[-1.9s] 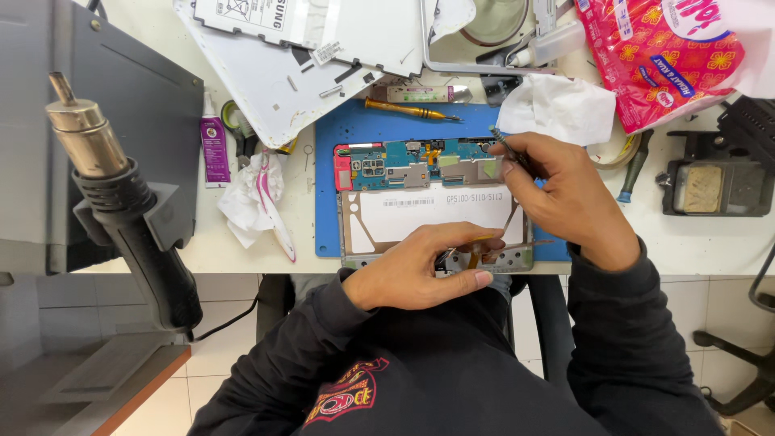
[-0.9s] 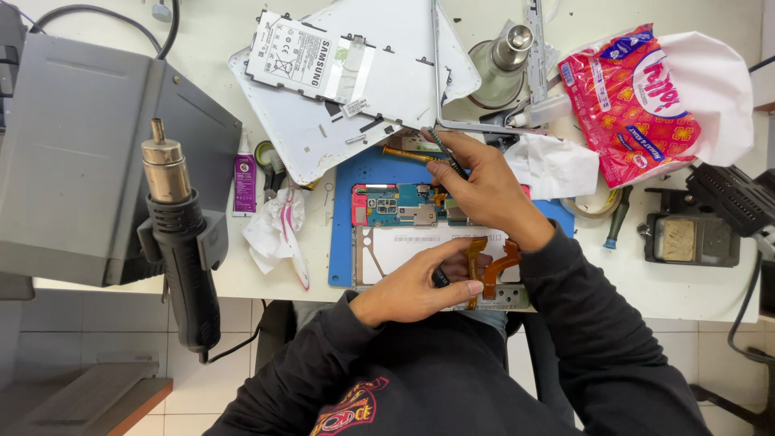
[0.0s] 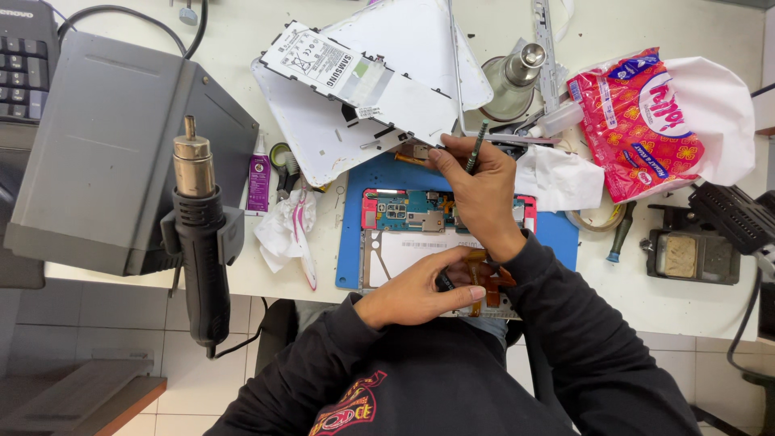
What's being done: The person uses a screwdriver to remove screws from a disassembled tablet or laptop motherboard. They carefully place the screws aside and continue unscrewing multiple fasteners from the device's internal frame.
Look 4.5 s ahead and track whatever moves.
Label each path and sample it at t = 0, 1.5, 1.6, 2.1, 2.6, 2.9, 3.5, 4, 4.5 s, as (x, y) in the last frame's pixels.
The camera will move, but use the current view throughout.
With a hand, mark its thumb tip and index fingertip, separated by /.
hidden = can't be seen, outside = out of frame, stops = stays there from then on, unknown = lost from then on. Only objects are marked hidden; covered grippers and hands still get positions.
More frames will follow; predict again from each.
green metal tweezers: (476, 150) (592, 168) (613, 182) (593, 220) (579, 240) (570, 247) (553, 250) (546, 248) (548, 242)
white Samsung battery: (361, 82) (456, 119) (477, 130) (468, 208) (457, 241) (456, 246) (453, 253) stops
yellow ribbon cable: (475, 274) (481, 278) (480, 279) (481, 301) (474, 309) (473, 312) hidden hidden hidden
orange ribbon cable: (496, 283) (525, 271) (524, 272) (503, 293) (494, 296) (494, 298) (524, 316) stops
black ribbon cable: (444, 282) (440, 289) (440, 290) (459, 305) (461, 315) (460, 318) (464, 329) (466, 323) (467, 322)
left hand: (489, 290)/(493, 267) (481, 300)/(490, 274) (482, 303)/(491, 266) (497, 329)/(511, 282) (498, 333)/(511, 287) (497, 334)/(512, 288) (498, 344)/(516, 298) (497, 335)/(515, 290) (496, 336)/(514, 289)
right hand: (434, 154)/(439, 139) (559, 171)/(565, 150) (581, 186)/(591, 165) (564, 230)/(569, 218) (548, 257)/(550, 260) (540, 263)/(531, 219) (528, 265)/(527, 222) (521, 265)/(528, 227) (526, 258)/(528, 234)

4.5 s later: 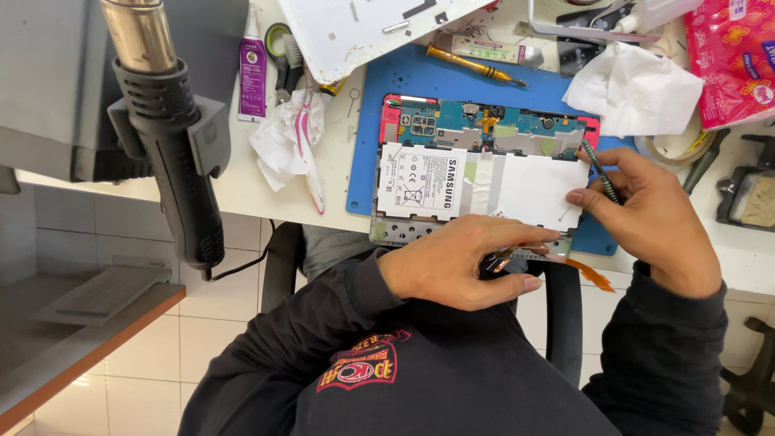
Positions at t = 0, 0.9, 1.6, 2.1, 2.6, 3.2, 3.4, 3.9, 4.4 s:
green metal tweezers: (603, 178) (590, 183) (578, 185) (539, 184) (521, 168) (512, 164) (518, 166) (560, 176) (556, 173)
orange ribbon cable: (579, 266) (528, 220) stops
black ribbon cable: (493, 264) (457, 200) stops
left hand: (531, 285)/(560, 233) (459, 228)/(459, 148) (398, 189)/(383, 155) (425, 195)/(434, 175) (427, 198)/(430, 171) (434, 203)/(429, 174) (435, 202)/(430, 175) (425, 209)/(422, 175) (417, 228)/(422, 179)
right hand: (572, 195)/(579, 167) (574, 202)/(578, 167) (579, 203)/(571, 168) (558, 199)/(548, 177) (513, 181)/(503, 147) (496, 191)/(502, 152) (505, 184)/(509, 146) (550, 191)/(562, 184) (549, 202)/(563, 181)

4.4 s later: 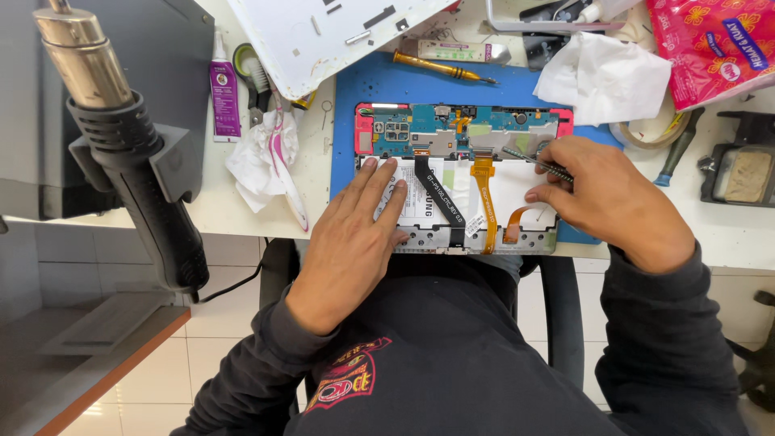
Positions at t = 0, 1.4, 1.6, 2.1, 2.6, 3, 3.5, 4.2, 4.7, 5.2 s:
green metal tweezers: (541, 165) (393, 83) (420, 84) stops
gold precision screwdriver: (442, 69) (442, 69) (442, 69) (442, 69) (414, 68) (429, 56) (646, 27) (495, 125) (483, 134) (478, 144)
left hand: (404, 232)/(403, 183) (426, 212)/(411, 187) (426, 212)/(411, 187) (409, 165)/(403, 147) (404, 104)/(399, 105) (408, 95)/(399, 98) (415, 94)/(412, 104) (386, 150)/(399, 170) stops
right hand: (534, 194)/(546, 172) (418, 88)/(423, 86) (418, 91)/(423, 87) (444, 72)/(442, 69) (448, 76)/(436, 72) (465, 67)/(448, 57) (640, 37)/(649, 8) (478, 130)/(540, 54) (464, 139)/(526, 66) (457, 150)/(526, 89)

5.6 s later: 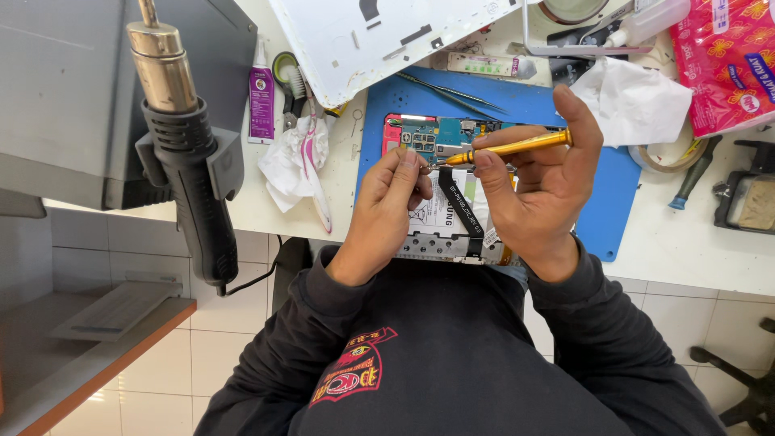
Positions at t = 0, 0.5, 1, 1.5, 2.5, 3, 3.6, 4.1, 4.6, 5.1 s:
gold precision screwdriver: (506, 149) (505, 139) (504, 138) (505, 139) (521, 131) stops
left hand: (411, 155)/(427, 175) (397, 147)/(430, 167) (417, 161)/(427, 172) (421, 160)/(428, 176) (430, 153)/(449, 168) (429, 154)/(448, 168) (430, 154)/(448, 167) (426, 151)/(447, 169) (423, 147)/(447, 169) (429, 158)/(448, 172)
right hand: (480, 155)/(560, 94) (485, 142)/(553, 84) (485, 141)/(553, 83) (480, 145)/(552, 83) (491, 133)/(563, 87) (492, 135)/(562, 89) (485, 144)/(564, 95) (486, 139)/(560, 84) stops

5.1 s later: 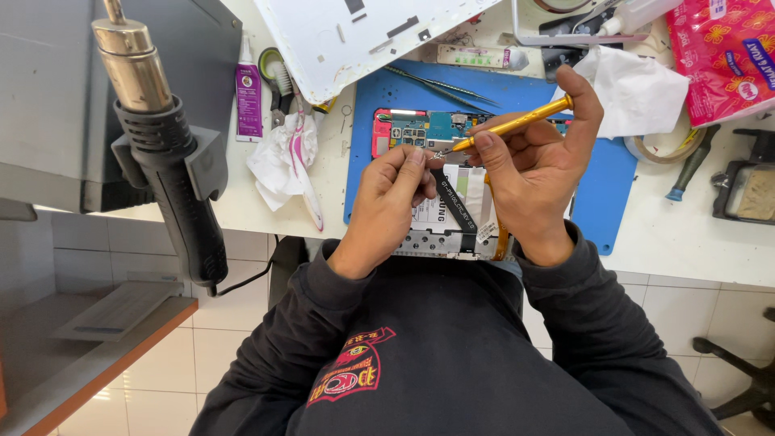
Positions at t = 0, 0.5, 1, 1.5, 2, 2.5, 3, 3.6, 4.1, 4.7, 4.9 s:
gold precision screwdriver: (509, 126) (508, 126) (504, 116) (504, 114) (537, 113) (551, 138) (540, 143) (537, 146) (535, 146) (504, 158) (500, 160)
left hand: (421, 153)/(440, 167) (423, 150)/(444, 168) (427, 142)/(435, 181) (432, 138)/(453, 162) (432, 146)/(448, 156) (458, 180)/(453, 174) (456, 182)/(449, 178) (456, 182)/(449, 178) (456, 180)/(449, 177) (440, 182)/(441, 176) (438, 189)/(435, 179)
right hand: (480, 131)/(554, 74) (478, 134)/(555, 75) (481, 119)/(536, 70) (485, 116)/(533, 72) (519, 113)/(571, 71) (522, 140)/(598, 96) (509, 147)/(582, 102) (506, 150)/(576, 107) (503, 150)/(572, 107) (491, 161)/(501, 151) (483, 161)/(516, 169)

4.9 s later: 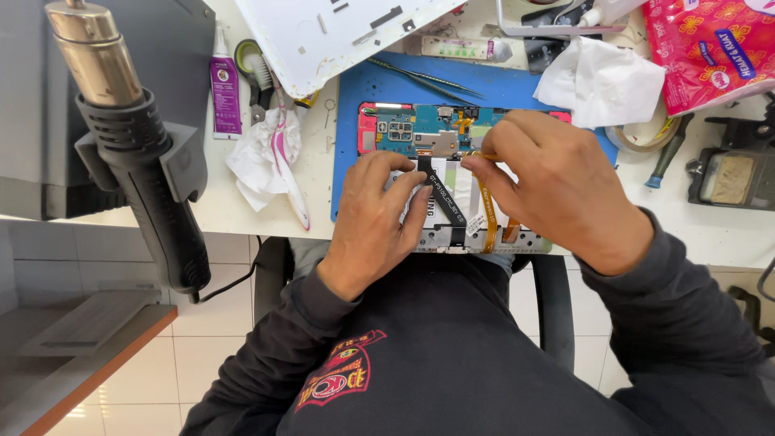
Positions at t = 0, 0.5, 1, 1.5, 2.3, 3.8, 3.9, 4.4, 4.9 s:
gold precision screwdriver: (487, 155) (469, 136) hidden hidden hidden (525, 153) (524, 151) (510, 151) (501, 150)
left hand: (426, 186)/(423, 175) (424, 213)/(417, 191) (415, 209)/(415, 185) (415, 199)/(412, 190) (411, 200)/(413, 193) (418, 145)/(426, 153) (416, 143)/(427, 154) (415, 143)/(427, 156) (409, 137)/(421, 149)
right hand: (471, 157)/(503, 164) (469, 158)/(497, 165) (478, 158)/(463, 148) (472, 155)/(455, 141) (477, 161)/(445, 131) (504, 153)/(534, 98) (502, 151)/(534, 98) (494, 149)/(520, 101) (479, 154)/(520, 102)

